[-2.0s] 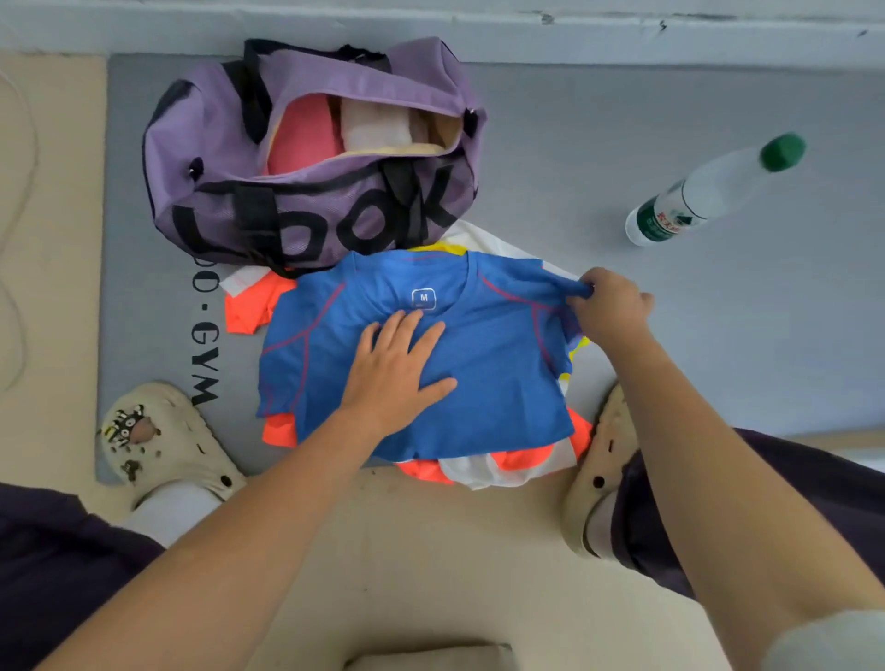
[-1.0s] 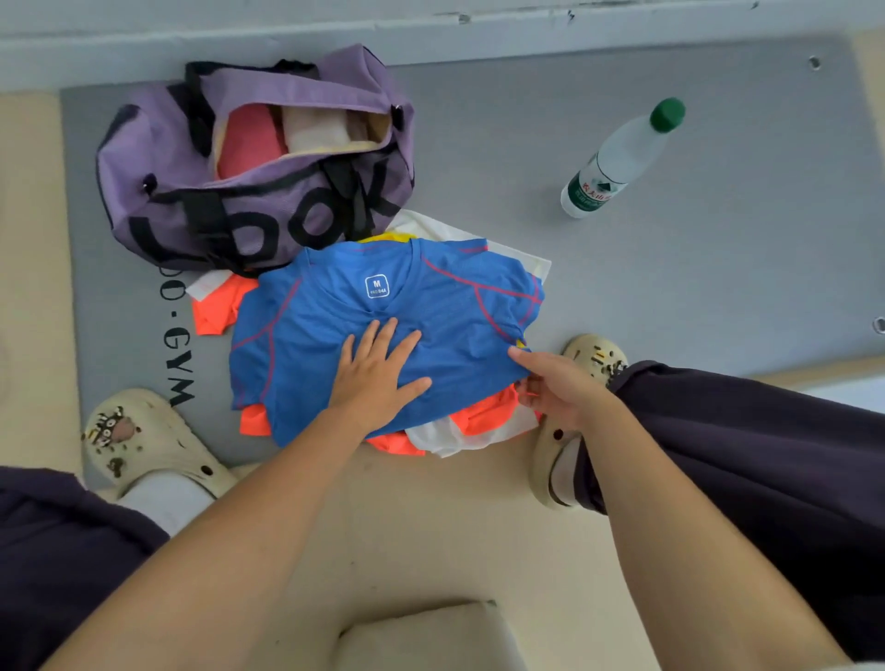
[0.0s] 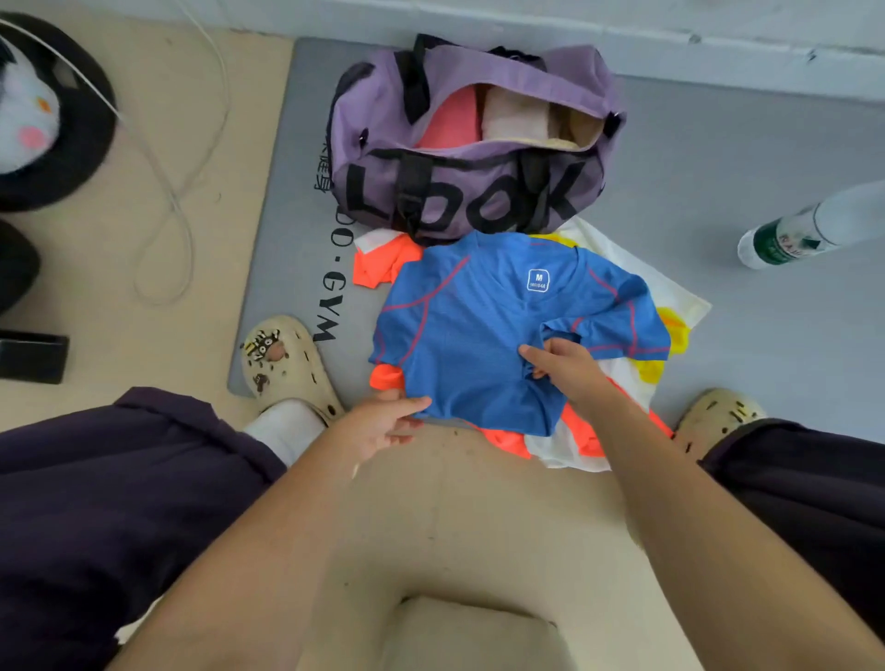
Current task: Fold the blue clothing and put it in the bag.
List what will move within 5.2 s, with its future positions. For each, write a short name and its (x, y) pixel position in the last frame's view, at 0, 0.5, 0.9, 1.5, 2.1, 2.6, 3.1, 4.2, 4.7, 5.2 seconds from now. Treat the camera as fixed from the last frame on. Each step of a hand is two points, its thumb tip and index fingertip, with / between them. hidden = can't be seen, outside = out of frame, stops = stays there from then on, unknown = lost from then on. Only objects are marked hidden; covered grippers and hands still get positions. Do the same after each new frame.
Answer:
blue T-shirt with pink seams: (498, 332) (501, 333) (500, 332) (597, 216) hidden hidden hidden (841, 76) outside outside
left hand: (429, 402)/(425, 398) (411, 381)/(413, 369) (412, 406)/(407, 400) (549, 110)/(558, 72) unknown
right hand: (519, 348)/(534, 360) (519, 346)/(535, 362) (522, 345)/(538, 359) (742, 102)/(792, 107) unknown

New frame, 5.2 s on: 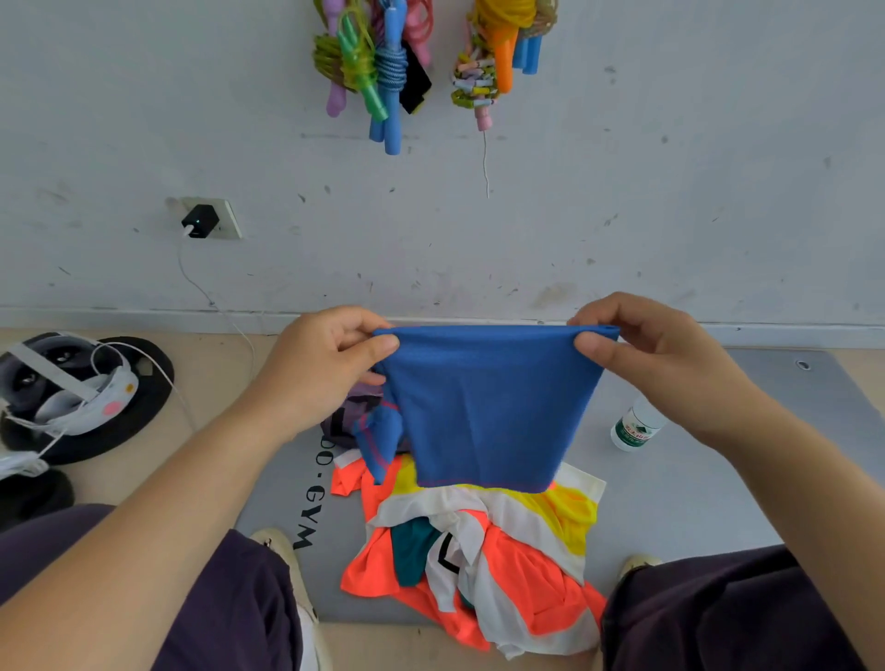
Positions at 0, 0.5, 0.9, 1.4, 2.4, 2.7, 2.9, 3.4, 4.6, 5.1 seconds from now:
blue T-shirt with pink seams: (481, 404) (489, 407) (484, 413) (484, 470) (483, 488) (483, 533) (481, 535) (480, 544) (484, 548) (486, 547)
left hand: (389, 341)/(396, 340) (392, 320)/(402, 328) (423, 332)/(417, 329) (450, 514)/(447, 511) (441, 545)/(436, 546) (442, 603)/(434, 600) (448, 577)/(440, 578) (436, 502)/(428, 521) (444, 520)/(437, 518) (457, 511)/(437, 507)
right hand: (576, 341)/(573, 342) (599, 320)/(591, 334) (571, 340)/(569, 348) (543, 504)/(546, 517) (522, 566)/(532, 570) (525, 605)/(531, 617) (523, 591)/(538, 601) (462, 534)/(476, 500) (472, 527)/(475, 526) (521, 507)/(543, 512)

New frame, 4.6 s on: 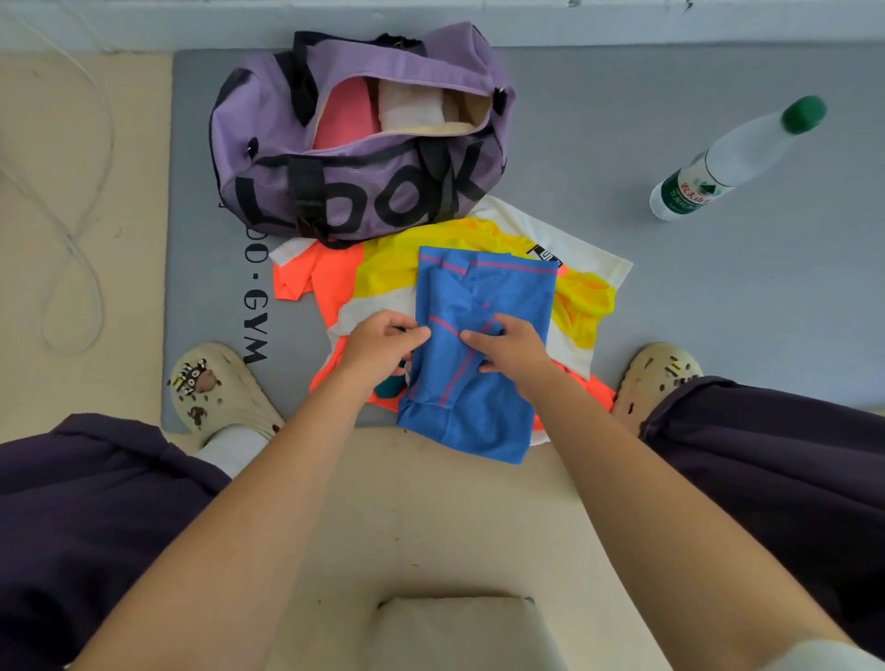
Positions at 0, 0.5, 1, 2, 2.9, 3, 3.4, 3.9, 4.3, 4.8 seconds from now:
blue T-shirt with pink seams: (477, 357) (478, 354) (469, 333) (458, 325) (464, 308) (463, 306) (463, 292) (463, 291) (460, 296) (415, 113)
left hand: (424, 329)/(415, 326) (441, 316)/(415, 312) (428, 294)/(422, 292) (427, 369)/(423, 374) (428, 330)/(423, 312) (416, 304)/(413, 306) (411, 261)/(407, 267) (432, 282)/(405, 292) (431, 283)/(419, 285) (356, 99)/(357, 97)
right hand: (462, 335)/(466, 332) (525, 306)/(551, 308) (527, 275)/(523, 278) (513, 380)/(512, 379) (524, 310)/(521, 305) (523, 291)/(525, 294) (525, 254)/(528, 256) (502, 283)/(519, 297) (491, 290)/(503, 287) (459, 101)/(456, 104)

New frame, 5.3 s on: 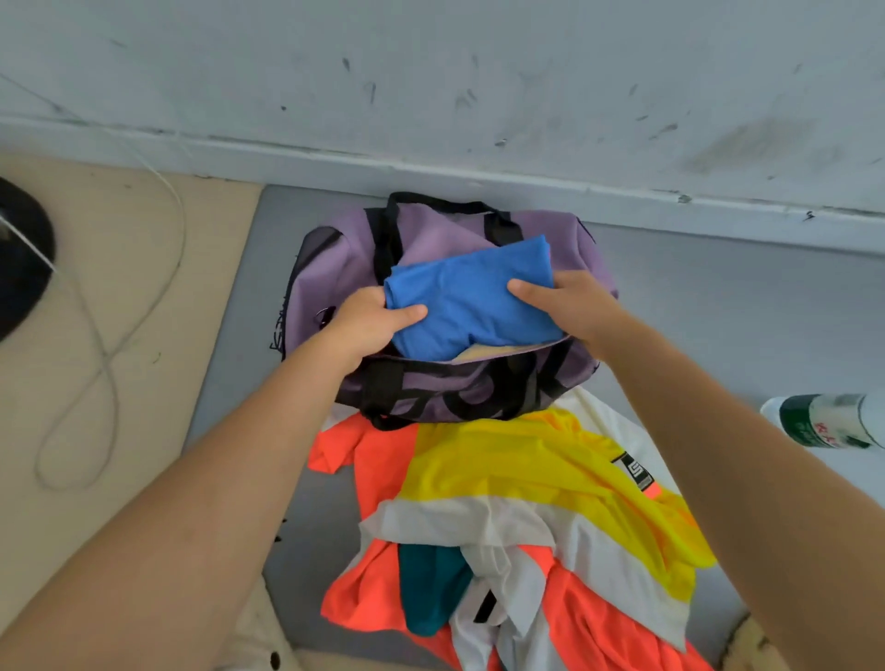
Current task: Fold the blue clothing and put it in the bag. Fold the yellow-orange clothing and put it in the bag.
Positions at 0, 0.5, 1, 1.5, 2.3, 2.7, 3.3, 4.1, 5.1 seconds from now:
blue T-shirt with pink seams: (473, 297) (452, 276) stops
yellow shirt with orange sleeves: (512, 470) (512, 470) (512, 470) (512, 470) (685, 631) hidden hidden hidden hidden
left hand: (425, 308)/(419, 297) (412, 267)/(385, 229) (414, 264)/(379, 226) (506, 439)/(479, 414) (641, 508)/(607, 543) unknown
right hand: (506, 281)/(513, 292) (498, 275)/(511, 246) (515, 277)/(541, 274) (563, 444)/(592, 417) (808, 533)/(868, 612) unknown

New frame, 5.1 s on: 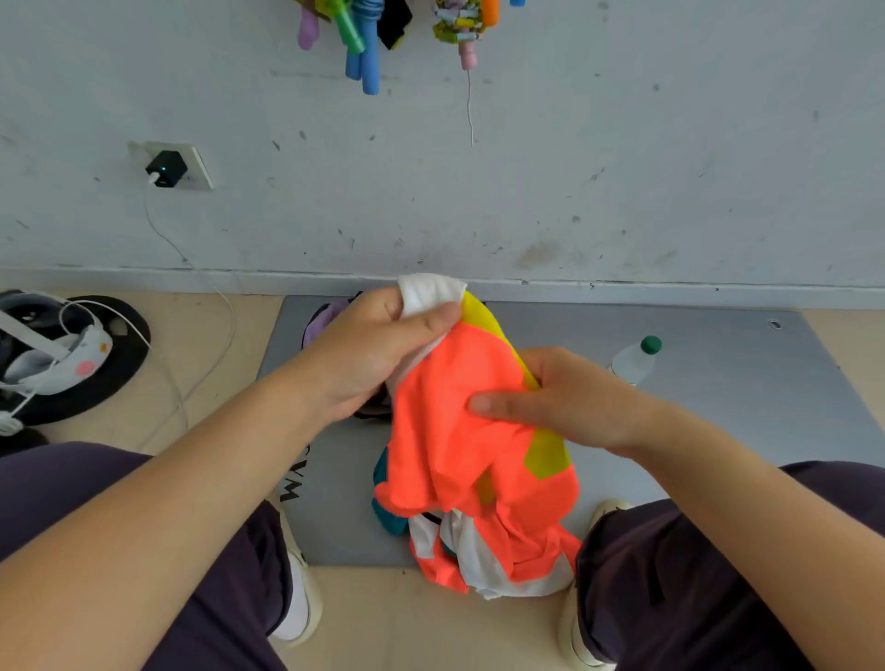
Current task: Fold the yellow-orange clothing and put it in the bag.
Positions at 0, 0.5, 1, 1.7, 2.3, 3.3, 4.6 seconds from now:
yellow shirt with orange sleeves: (470, 408) (514, 467) (466, 411) (489, 426) (490, 438) (442, 384) (476, 387)
left hand: (460, 310)/(468, 309) (533, 420)/(527, 355) (469, 352)/(471, 329) (456, 328)/(455, 348) (519, 428)/(514, 413) (410, 291)/(422, 285) (394, 321)/(412, 329)
right hand: (467, 404)/(468, 404) (482, 363)/(466, 398) (496, 357)/(480, 376) (504, 353)/(480, 364) (494, 341)/(484, 355) (545, 343)/(506, 343) (560, 355)/(544, 370)

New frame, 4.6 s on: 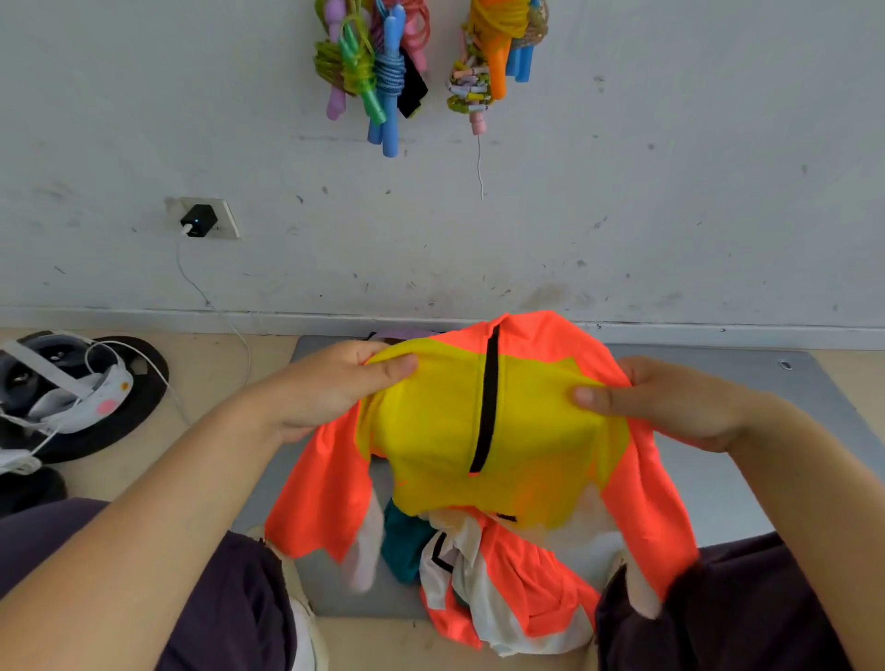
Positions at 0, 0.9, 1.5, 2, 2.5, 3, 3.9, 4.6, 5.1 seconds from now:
yellow shirt with orange sleeves: (491, 429) (486, 473) (471, 484) (473, 513) (462, 588) (457, 555) (461, 561) (474, 493) (475, 473)
left hand: (414, 366)/(429, 372) (412, 443)/(364, 419) (413, 447)/(377, 440) (391, 410)/(377, 405) (399, 490)/(380, 489) (385, 463)/(370, 475) unknown
right hand: (572, 398)/(556, 412) (579, 429)/(574, 430) (562, 438)/(549, 437) (545, 415)/(547, 409) (513, 490)/(522, 480) (535, 461)/(547, 457) (533, 517)/(537, 530) (571, 425)/(570, 420) (562, 396)/(559, 415)

